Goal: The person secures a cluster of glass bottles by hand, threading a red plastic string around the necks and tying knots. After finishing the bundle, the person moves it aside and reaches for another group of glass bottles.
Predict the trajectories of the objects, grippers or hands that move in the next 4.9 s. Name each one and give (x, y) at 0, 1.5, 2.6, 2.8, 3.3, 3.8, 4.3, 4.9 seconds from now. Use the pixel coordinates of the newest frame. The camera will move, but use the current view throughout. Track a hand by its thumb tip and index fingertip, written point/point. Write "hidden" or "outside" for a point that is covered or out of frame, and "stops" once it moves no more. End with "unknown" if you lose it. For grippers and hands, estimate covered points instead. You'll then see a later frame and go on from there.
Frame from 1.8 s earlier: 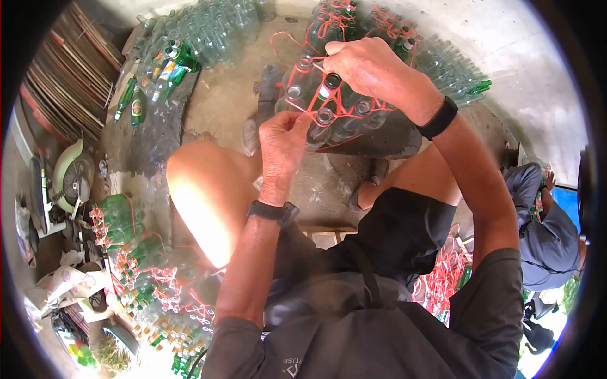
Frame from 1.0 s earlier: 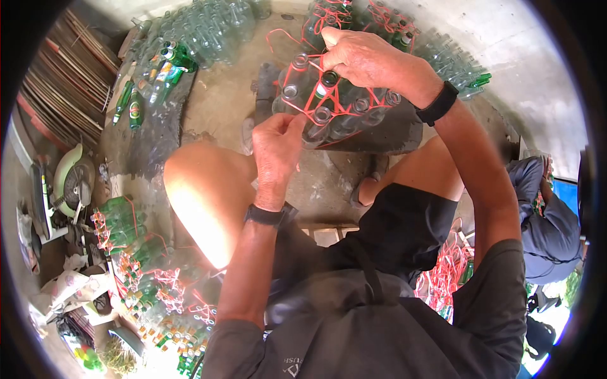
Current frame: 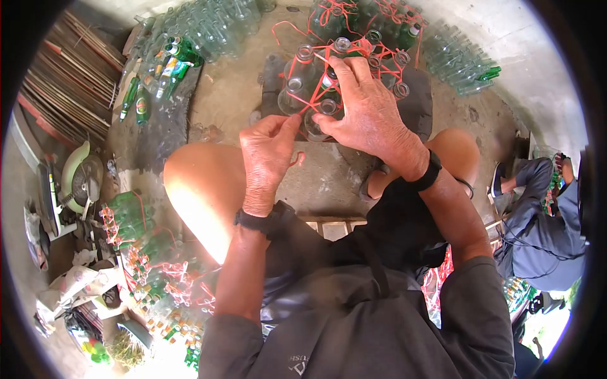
red plastic string: (314, 98) (320, 80) (326, 83) (341, 91) (344, 94) (330, 89) (323, 92) (321, 92)
cluster of glass bottles: (340, 87) (352, 82) (352, 81) (355, 78) (354, 80) (352, 79) (347, 80) (347, 80)
left hand: (297, 117)/(295, 124) (301, 70)/(290, 66) (299, 80)/(299, 80) (316, 89)/(314, 91) (316, 98)/(315, 94) (308, 104)/(308, 105) (314, 93)/(312, 93) (326, 88)/(323, 101)
right hand: (325, 113)/(335, 60) (323, 115)/(335, 69) (348, 108)/(340, 65) (367, 101)/(348, 61) (372, 102)/(351, 61) (375, 104)/(351, 62) (353, 86)/(340, 82) (334, 90)/(333, 91)

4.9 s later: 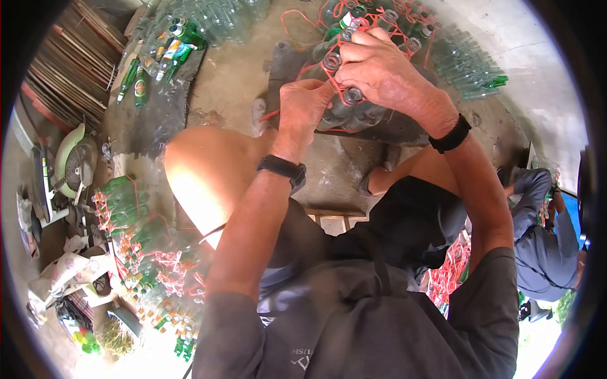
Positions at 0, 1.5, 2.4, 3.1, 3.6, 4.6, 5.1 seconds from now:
red plastic string: (336, 83) (351, 78) (352, 66) (348, 72) (342, 78) (340, 83) (361, 93)
left hand: (341, 80)/(336, 93) (335, 81)/(335, 88) (337, 84)/(338, 83) (318, 92)/(319, 92) (312, 87)/(313, 91) (313, 93)/(313, 96) (343, 113)/(347, 113)
right hand: (351, 82)/(350, 83) (370, 69)/(377, 62) (371, 45)/(372, 46) (380, 57)/(368, 53) (349, 99)/(371, 60) (346, 106)/(363, 91) (378, 114)/(387, 96)

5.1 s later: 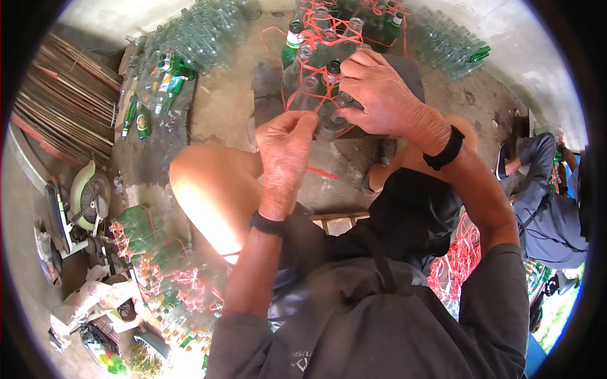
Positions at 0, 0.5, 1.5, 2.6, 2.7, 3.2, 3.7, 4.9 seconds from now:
red plastic string: (324, 95) (353, 91) (356, 95) (365, 97) (366, 95) (361, 78) (357, 81) (356, 83)
cluster of glass bottles: (328, 78) (332, 71) (337, 69) stops
left hand: (311, 116)/(316, 116) (352, 116)/(356, 115) (360, 145)/(359, 155) (347, 101)/(356, 91) (347, 98)/(354, 89) (353, 91)/(350, 85) (351, 89)/(348, 83) (352, 92)/(353, 87)
right hand: (347, 111)/(350, 92) (380, 100)/(378, 85) (353, 113)/(354, 118) (380, 111)/(377, 115) (382, 103)/(380, 108) (379, 76)/(381, 77) (368, 78)/(366, 78) (367, 81)/(362, 82)

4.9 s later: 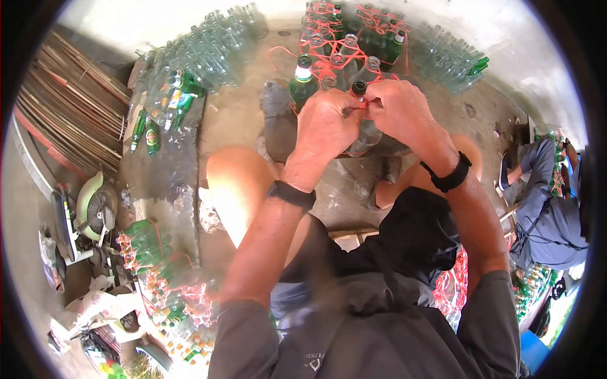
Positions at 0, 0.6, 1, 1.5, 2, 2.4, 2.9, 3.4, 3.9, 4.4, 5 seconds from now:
right hand: (373, 102)/(369, 104) (374, 105)/(371, 100) (373, 102)/(369, 91) (372, 104)/(366, 91) (372, 101)/(366, 91) (375, 98)/(369, 90) (374, 103)/(368, 99) stops

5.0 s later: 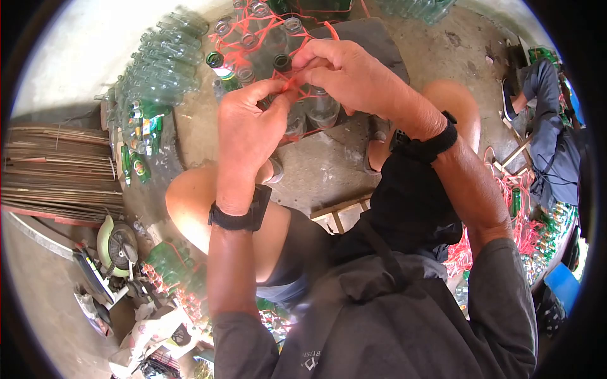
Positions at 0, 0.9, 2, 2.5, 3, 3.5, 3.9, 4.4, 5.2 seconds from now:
right hand: (307, 77)/(300, 71) (314, 73)/(304, 61) (309, 73)/(302, 56) (314, 85)/(301, 68) (316, 85)/(304, 67) (311, 87)/(300, 66) (319, 87)/(303, 71) (310, 87)/(299, 67) (312, 87)/(301, 70)

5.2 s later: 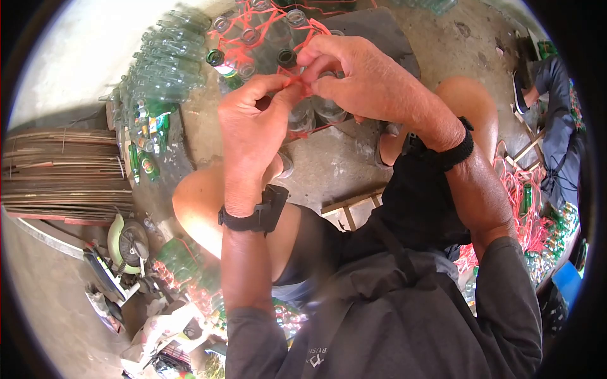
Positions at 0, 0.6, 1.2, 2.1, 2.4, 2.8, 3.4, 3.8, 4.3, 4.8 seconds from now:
red plastic string: (300, 82) (299, 84) (293, 81) (300, 83) (297, 78) (298, 79) (300, 82) (302, 84) (303, 85) (308, 91)
right hand: (319, 83)/(307, 65) (318, 88)/(310, 77) (306, 83)/(311, 83) (314, 78)/(316, 76) (308, 84)/(312, 77) (307, 83)/(313, 78) (313, 88)/(314, 86) (314, 98)/(317, 85) (307, 89)/(318, 88) (320, 114)/(329, 120)

